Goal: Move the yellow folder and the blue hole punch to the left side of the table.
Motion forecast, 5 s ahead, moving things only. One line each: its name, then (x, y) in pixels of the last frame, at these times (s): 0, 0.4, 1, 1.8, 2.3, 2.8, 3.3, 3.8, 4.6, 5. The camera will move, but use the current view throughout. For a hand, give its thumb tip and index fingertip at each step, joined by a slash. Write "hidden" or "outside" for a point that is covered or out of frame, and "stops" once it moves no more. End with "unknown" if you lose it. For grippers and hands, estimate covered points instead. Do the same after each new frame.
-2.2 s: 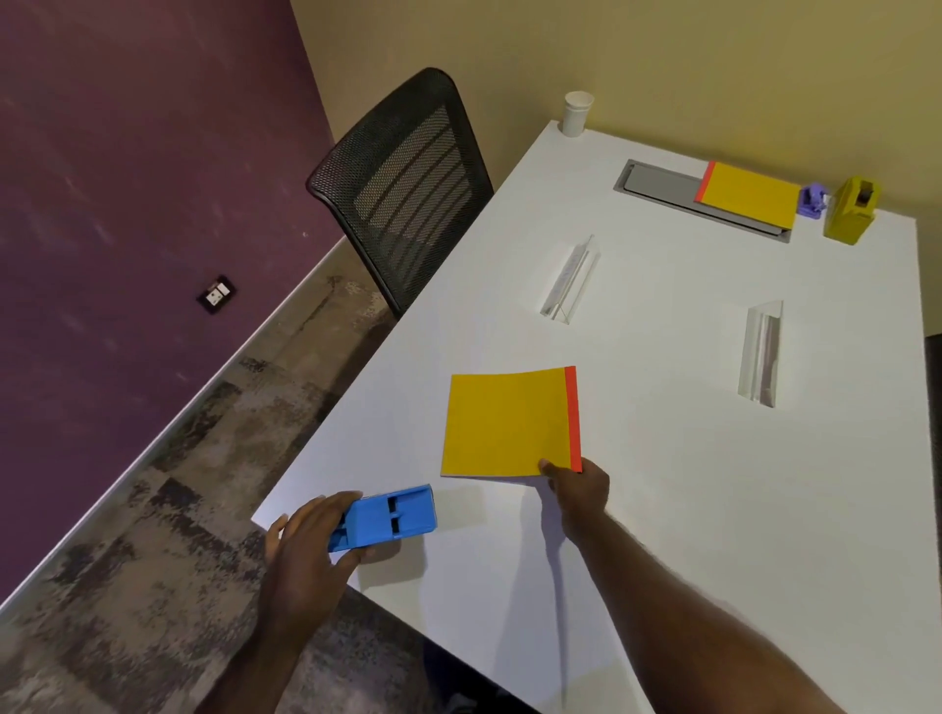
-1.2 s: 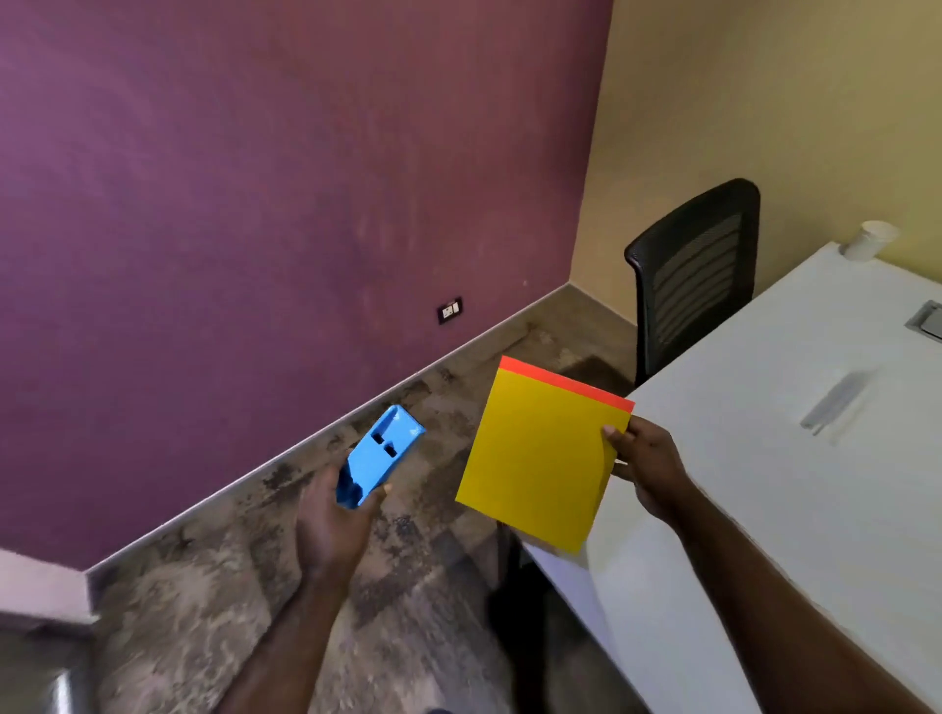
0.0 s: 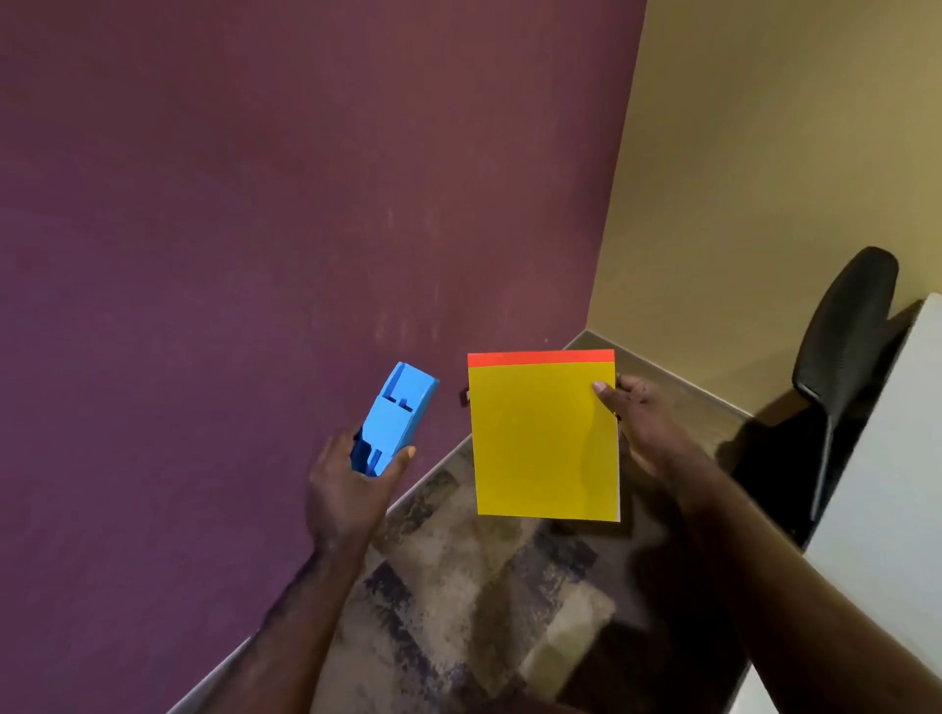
yellow folder with red edge: (545, 436) (571, 360) (639, 293) (792, 211) (892, 194) outside outside outside outside outside
blue plastic hole punch: (393, 418) (433, 291) (530, 182) (706, 114) (802, 87) outside outside outside outside outside
left hand: (412, 450)/(366, 428) (446, 336)/(423, 313) (536, 237)/(526, 215) (693, 172)/(688, 152) (786, 161)/(793, 139) (898, 193)/(918, 168) outside outside outside outside
right hand: (595, 384)/(578, 384) (619, 306)/(607, 301) (694, 250)/(692, 245) (865, 165)/(866, 157) outside outside outside outside outside outside

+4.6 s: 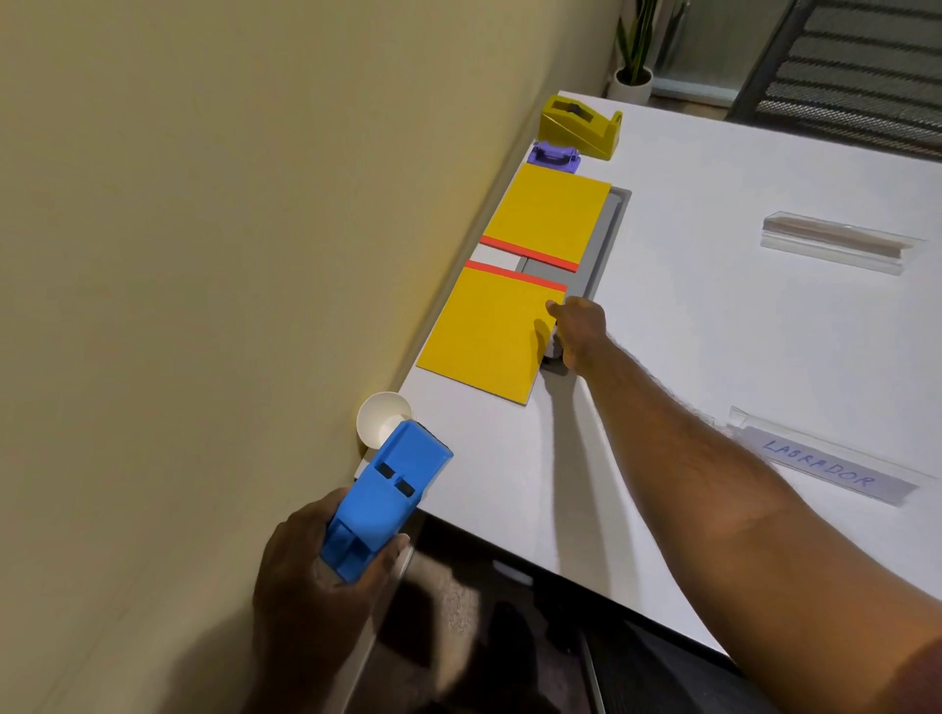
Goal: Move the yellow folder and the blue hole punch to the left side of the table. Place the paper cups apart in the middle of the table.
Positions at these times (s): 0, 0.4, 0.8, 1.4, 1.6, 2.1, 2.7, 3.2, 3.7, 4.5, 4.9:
blue plastic hole punch: (386, 499) (410, 495) (441, 498) (499, 375) (469, 389) (450, 398) stops
white paper cup: (384, 418) (384, 418) (384, 418) (384, 418) (384, 418) (384, 418) (384, 418) (388, 418) (450, 433) outside hidden
white paper cup: (397, 446) (397, 446) (397, 446) (397, 446) (397, 446) (397, 446) (397, 446) hidden hidden outside outside
left hand: (410, 545)/(349, 497) (425, 548)/(378, 493) (443, 543)/(407, 481) (405, 551)/(378, 500) (422, 548)/(400, 497) (451, 514)/(394, 472) (451, 519)/(389, 468) (445, 522)/(391, 465) (445, 538)/(390, 471) outside unknown
right hand: (548, 307)/(564, 306) (488, 429)/(468, 379) (479, 503)/(458, 431) (511, 415)/(540, 376) (479, 423)/(505, 388) (456, 427)/(486, 390) (418, 454)/(450, 367) (372, 451)/(398, 384) (428, 466)/(467, 393) outside unknown

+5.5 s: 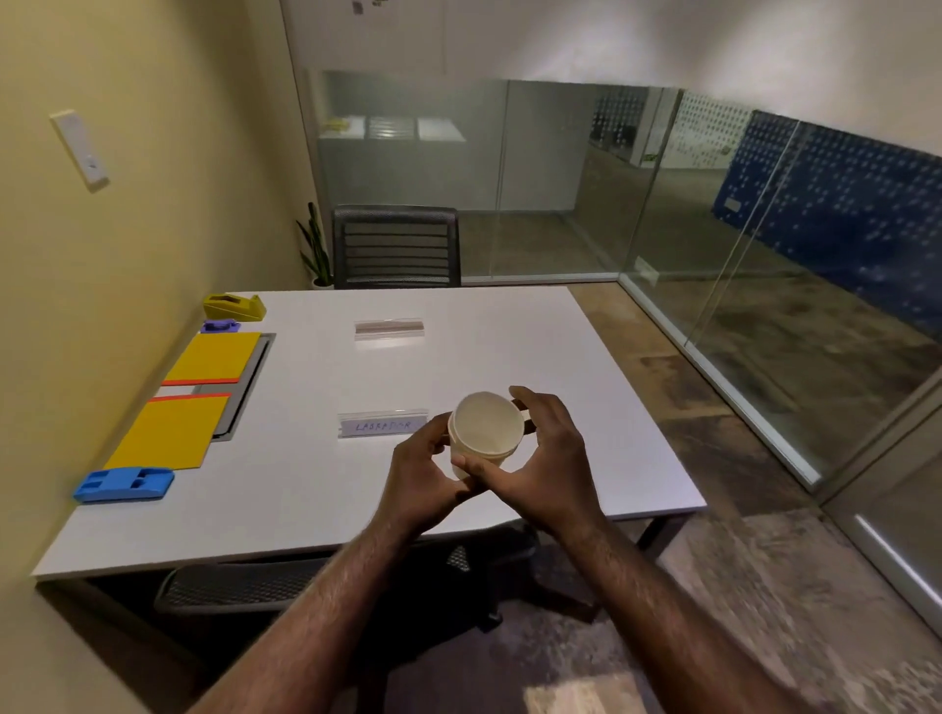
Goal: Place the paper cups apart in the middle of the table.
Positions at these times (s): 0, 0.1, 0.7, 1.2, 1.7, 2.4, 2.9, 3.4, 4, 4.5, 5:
white paper cup: (487, 425) (512, 427) (509, 341) (481, 376) (462, 400) (450, 406) stops
white paper cup: (474, 455) (495, 456) (450, 388) (379, 375) (403, 402) (432, 406) (444, 398) (482, 380) (705, 424) (913, 431) (897, 371)
left hand: (499, 478)/(483, 420) (516, 477)/(502, 420) (471, 412)/(445, 368) (405, 395)/(373, 362) (436, 411)/(398, 391) (467, 411)/(426, 394) (481, 408)/(440, 386) (516, 402)/(481, 367) (732, 452)/(716, 409) outside/(919, 415) (924, 381)/(902, 353)
right hand: (460, 458)/(511, 385) (484, 456)/(526, 386) (488, 351)/(519, 318) (464, 386)/(485, 362) (455, 408)/(467, 388) (448, 415)/(458, 393) (466, 415)/(480, 382) (547, 425)/(547, 409) (736, 441)/(739, 414) (941, 447)/outside (910, 377)/(913, 359)

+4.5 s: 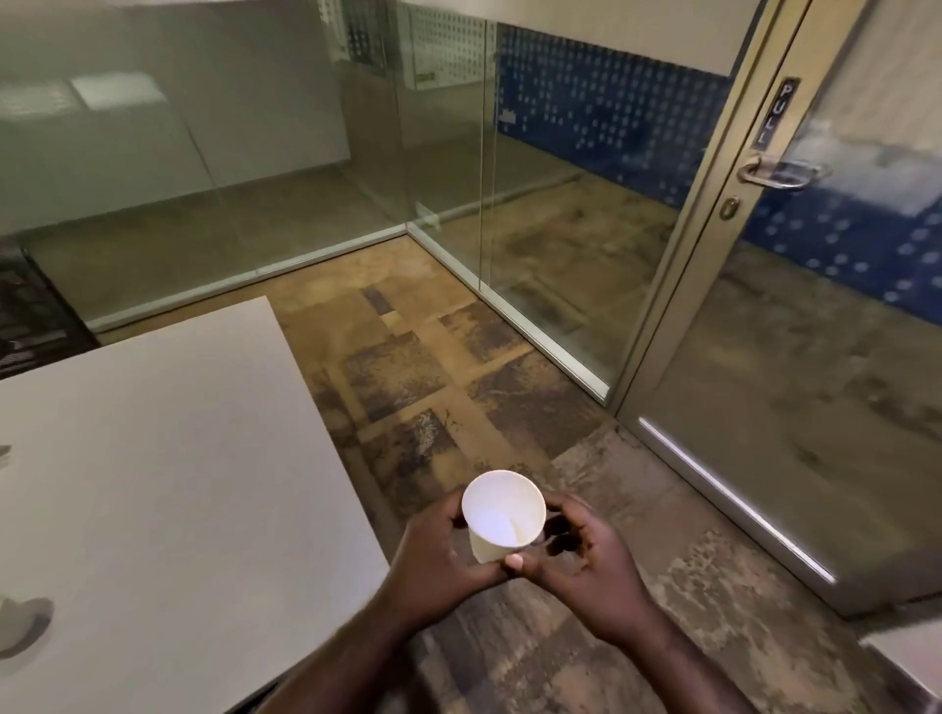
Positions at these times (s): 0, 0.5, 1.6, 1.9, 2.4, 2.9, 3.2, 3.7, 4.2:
white paper cup: (502, 514) (525, 373) (325, 203) (309, 183) (245, 170) (179, 163) (141, 164) (79, 202) (57, 237)
left hand: (527, 566)/(500, 492) (541, 396)/(520, 357) (345, 218)/(315, 207) (324, 186)/(296, 180) (263, 180)/(235, 171) (197, 172)/(166, 167) (164, 169)/(128, 170) (102, 204)/(62, 210) (77, 237)/(46, 249)
right hand: (510, 559)/(522, 501) (526, 395)/(535, 360) (337, 211)/(330, 187) (319, 192)/(308, 171) (257, 174)/(245, 160) (193, 164)/(176, 155) (160, 164)/(135, 159) (102, 201)/(60, 200) (83, 232)/(37, 237)

